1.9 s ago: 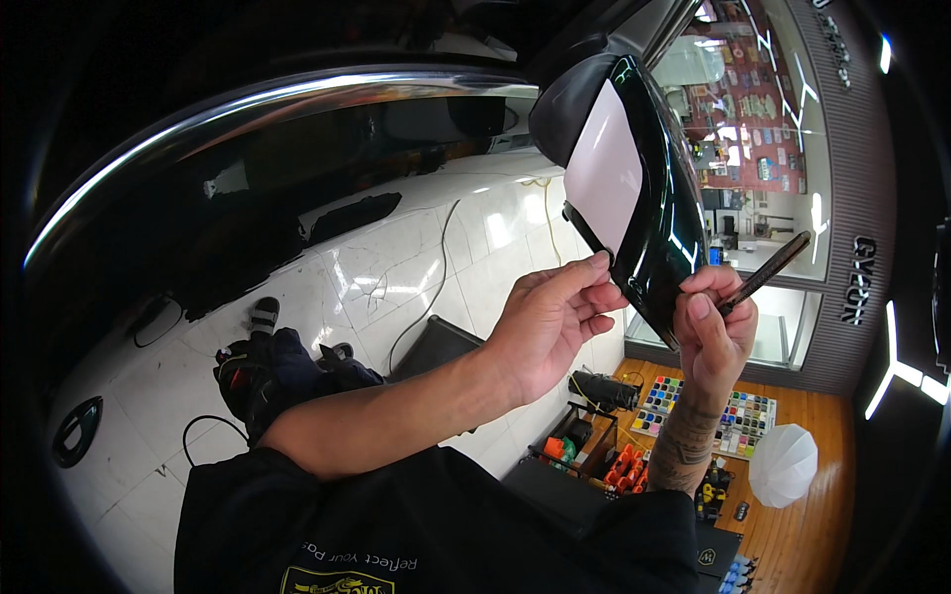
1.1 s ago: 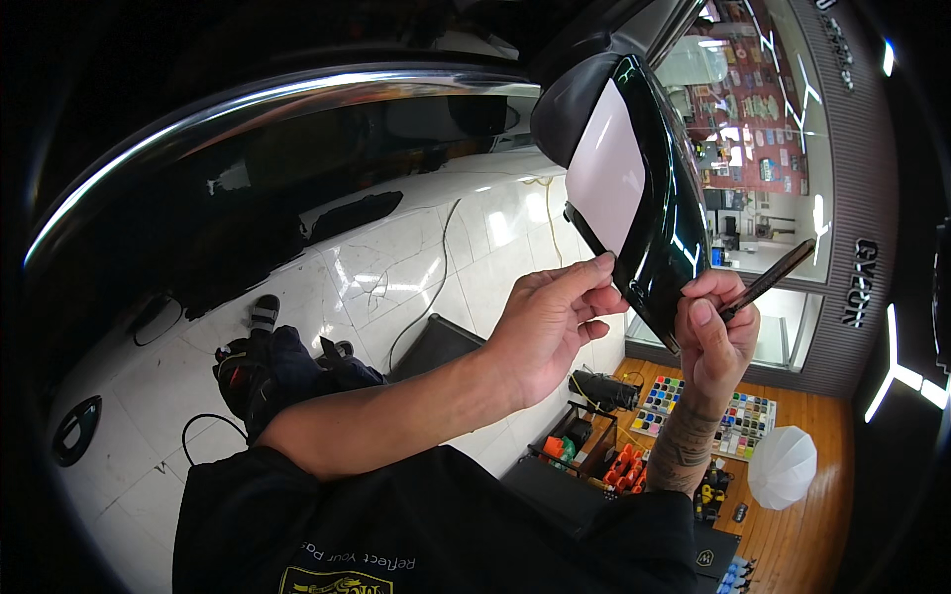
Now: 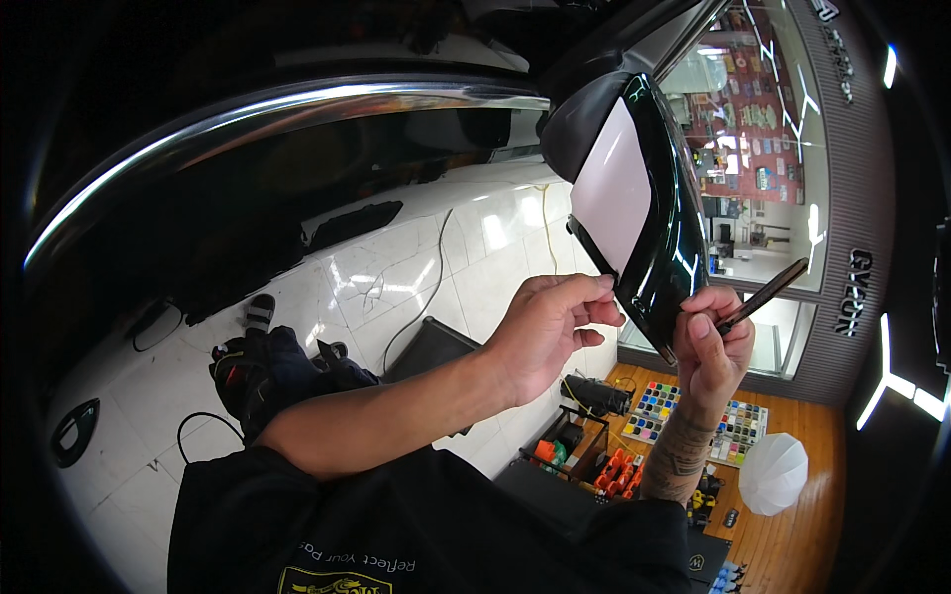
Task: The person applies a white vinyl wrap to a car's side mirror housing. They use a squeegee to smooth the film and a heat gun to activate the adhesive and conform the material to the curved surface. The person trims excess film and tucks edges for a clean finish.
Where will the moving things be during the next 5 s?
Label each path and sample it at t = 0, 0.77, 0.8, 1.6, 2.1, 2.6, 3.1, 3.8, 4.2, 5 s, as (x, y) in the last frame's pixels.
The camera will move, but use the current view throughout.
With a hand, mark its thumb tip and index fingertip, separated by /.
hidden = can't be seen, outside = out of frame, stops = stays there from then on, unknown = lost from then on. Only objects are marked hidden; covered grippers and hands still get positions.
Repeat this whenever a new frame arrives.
slim metal utility knife: (762, 296) (660, 308) (655, 308) (680, 360) (657, 359) (753, 343) (766, 343) (770, 350) stops
small dark vinyl piece: hidden (608, 330) (605, 329) (608, 313) (598, 292) (603, 300) (580, 291) (604, 293) stops
left hand: (604, 279)/(604, 300) (580, 322)/(584, 330) (580, 322)/(584, 331) (603, 316)/(605, 314) (593, 286)/(596, 294) (590, 293)/(577, 280) (575, 283)/(557, 269) (600, 286)/(575, 251) (609, 285)/(582, 243) (602, 278)/(572, 242)
right hand: (696, 316)/(689, 301) (614, 338)/(621, 329) (609, 339)/(616, 331) (612, 328)/(609, 320) (603, 331)/(609, 308) (706, 313)/(710, 298) (715, 306)/(719, 289) (719, 314)/(720, 299) stops

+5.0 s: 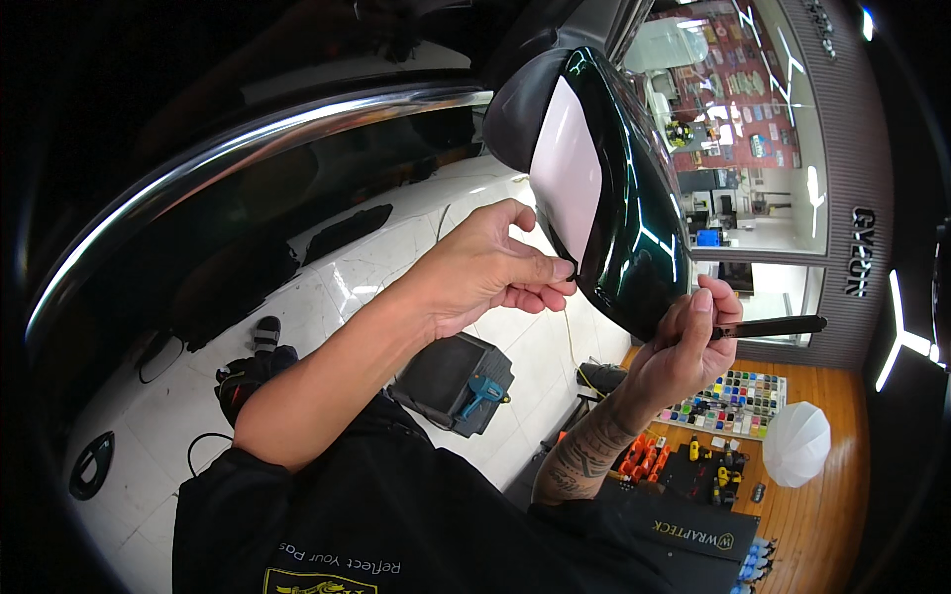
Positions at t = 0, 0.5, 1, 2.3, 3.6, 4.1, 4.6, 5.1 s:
left hand: (567, 263)/(537, 229) (571, 263)/(538, 226) (574, 263)/(541, 224) (581, 263)/(539, 225) (534, 228)/(545, 263) (572, 260)/(568, 293) (568, 268)/(570, 281) (570, 269)/(573, 282)

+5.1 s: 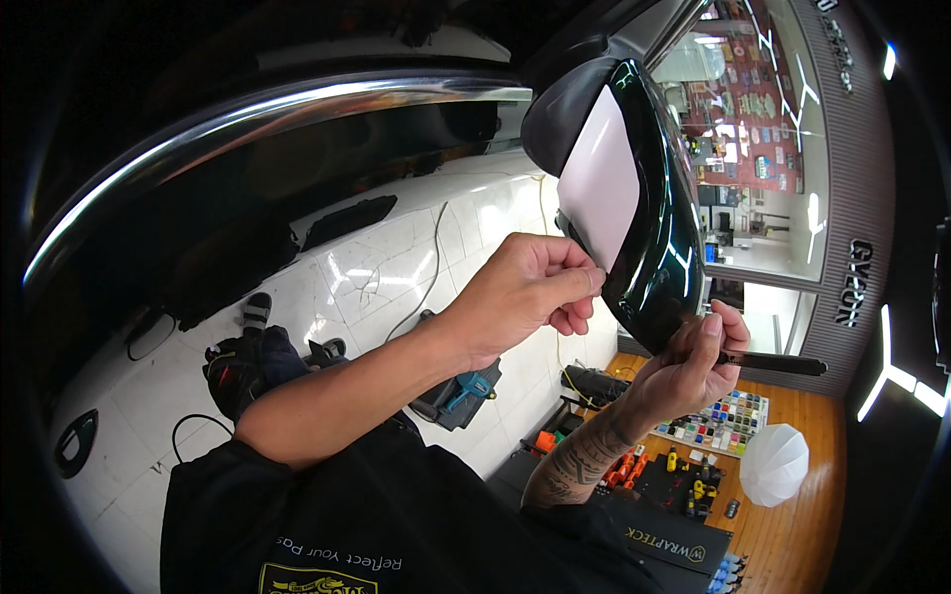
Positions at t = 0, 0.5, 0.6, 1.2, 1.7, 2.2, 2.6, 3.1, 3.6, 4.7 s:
slim metal utility knife: (773, 362) (774, 366) (773, 366) (770, 365) (749, 255) (671, 279) (652, 272) (643, 282) (568, 363) (791, 230)
left hand: (595, 279)/(596, 292) (599, 278)/(594, 297) (599, 278)/(596, 297) (563, 248)/(587, 298) (582, 260)/(585, 285) (596, 274)/(599, 279) (600, 274)/(602, 277) (595, 305)/(602, 310) (555, 358)/(578, 346) (571, 209)/(572, 198)
right hand: (714, 315)/(718, 302) (715, 317)/(719, 304) (715, 316)/(719, 303) (714, 320)/(718, 307) (725, 308)/(726, 283) (741, 316)/(730, 285) (718, 312)/(706, 287) (698, 321)/(721, 316) (583, 388)/(581, 383) (768, 270)/(748, 256)

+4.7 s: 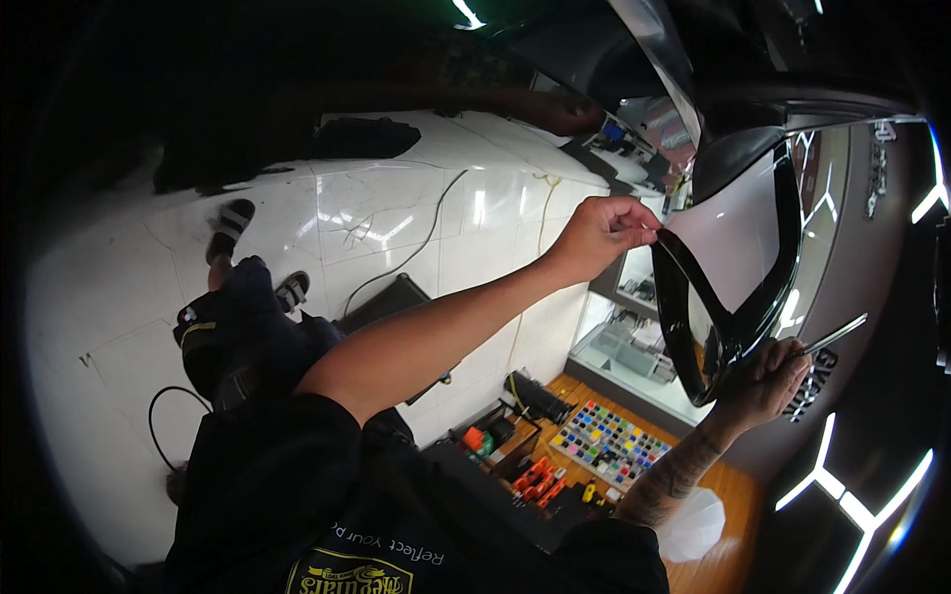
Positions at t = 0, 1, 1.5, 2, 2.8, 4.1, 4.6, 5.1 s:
slim metal utility knife: (832, 336) (823, 368) hidden hidden (653, 287) (666, 269) (669, 273) (673, 276)
left hand: (652, 240)/(655, 229) (623, 232)/(632, 227) (659, 198)/(661, 189) (692, 233)/(695, 223) (672, 225)/(672, 224) (677, 231)/(674, 227) (674, 231)/(665, 223) (670, 235)/(666, 228)
right hand: (803, 361)/(791, 343) (799, 387)/(799, 364) unknown

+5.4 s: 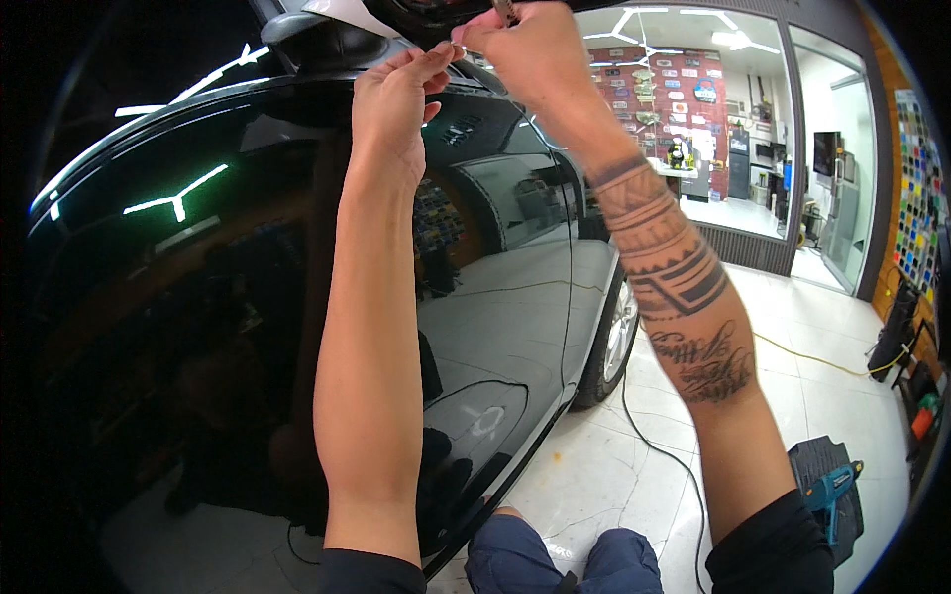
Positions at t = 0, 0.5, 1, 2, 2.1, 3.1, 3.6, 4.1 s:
slim metal utility knife: (504, 10) (463, 33) (430, 55) (472, 72) (473, 72) (461, 58) (456, 81) (464, 74)
left hand: (448, 45)/(448, 57) (449, 36)/(460, 54) (456, 53)/(482, 56) (478, 58)/(475, 46) (476, 59)/(471, 46) (465, 67)/(454, 53) (462, 84)/(459, 62) (463, 84)/(464, 66)
right hand: (473, 25)/(479, 38) outside (467, 42)/(470, 26) (490, 53)/(497, 34) (492, 53)/(499, 34) (481, 46)/(488, 30) (462, 45)/(491, 37) (465, 53)/(489, 34)

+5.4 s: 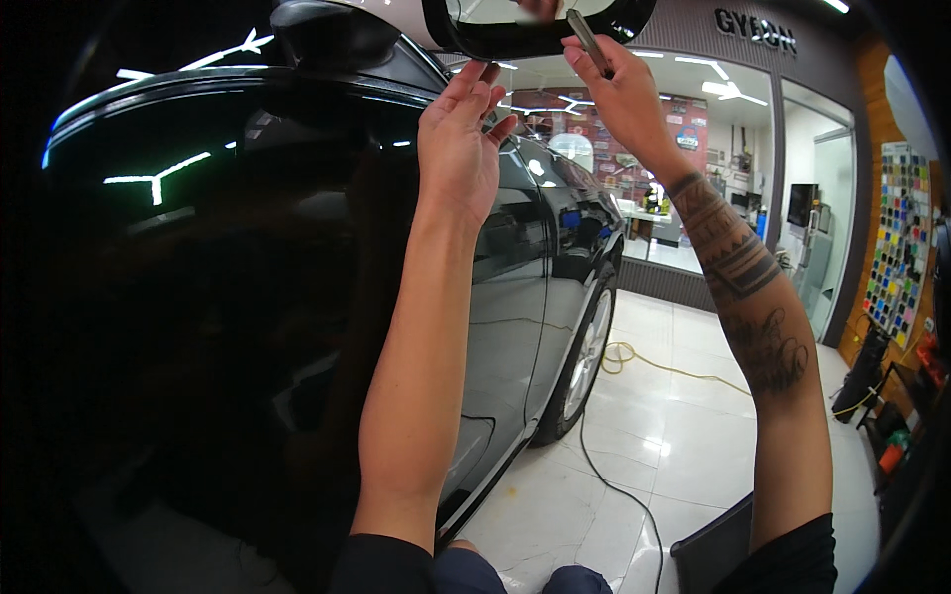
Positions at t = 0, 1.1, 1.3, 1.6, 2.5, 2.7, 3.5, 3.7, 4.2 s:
slim metal utility knife: (588, 43) (584, 395) (591, 430) (599, 471) (571, 503) (588, 505) (552, 512) (546, 517) (564, 514)
left hand: (484, 80)/(485, 63) (472, 53)/(457, 26) (439, 43)/(451, 24) (429, 52)/(450, 25) (456, 49)/(479, 38) (441, 55)/(470, 42) outside outside outside
right hand: (563, 56)/(567, 47) (558, 383)/(551, 393) (561, 421)/(553, 429) (570, 473)/(563, 485) (552, 510)/(549, 519) (571, 512)/(563, 515) (543, 525)/(540, 531) (537, 531)/(535, 535) (555, 532)/(550, 534)

